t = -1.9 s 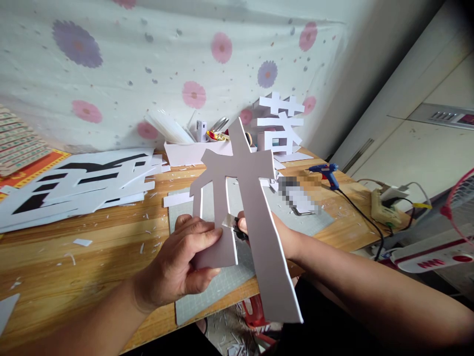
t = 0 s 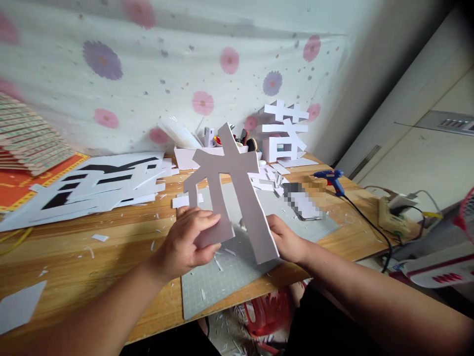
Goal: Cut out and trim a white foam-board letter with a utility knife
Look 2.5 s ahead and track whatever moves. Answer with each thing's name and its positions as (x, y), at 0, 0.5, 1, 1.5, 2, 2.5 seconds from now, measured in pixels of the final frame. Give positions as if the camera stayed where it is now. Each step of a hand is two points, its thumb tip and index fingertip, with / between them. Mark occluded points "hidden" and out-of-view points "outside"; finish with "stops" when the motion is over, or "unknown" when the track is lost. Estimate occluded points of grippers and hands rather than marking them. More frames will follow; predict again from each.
white foam-board letter: (230, 183) (222, 185) (201, 212) (219, 215) (205, 322) (221, 280)
black utility knife: (243, 231) (246, 223) (241, 252) (255, 249) (274, 254) (290, 246)
left hand: (218, 238)/(221, 219) (216, 232)/(219, 215) (228, 281)/(221, 254) outside outside/(109, 327) outside/(137, 336)
right hand: (248, 226)/(257, 242) (257, 223)/(256, 225) (240, 259)/(253, 265) (258, 257)/(261, 259) (298, 319)/(286, 296) (294, 233)/(290, 226)

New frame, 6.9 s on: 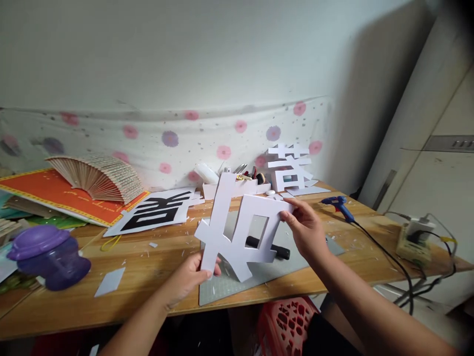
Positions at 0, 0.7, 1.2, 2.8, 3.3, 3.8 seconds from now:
white foam-board letter: (237, 229) (233, 232) (235, 230) (233, 224) (177, 217) (164, 206)
white foam-board letter: (237, 231) (233, 234) (235, 232) (233, 226) (177, 219) (164, 206)
left hand: (215, 274)/(218, 262) (221, 268)/(220, 275) (227, 271)/(225, 278) (224, 250)/(225, 261) (164, 235)/(168, 244) (158, 205)/(158, 208)
right hand: (278, 211)/(281, 201) (271, 211)/(271, 200) (275, 206)/(279, 189) (257, 228)/(258, 208) (261, 219)/(261, 206) (263, 225)/(261, 215)

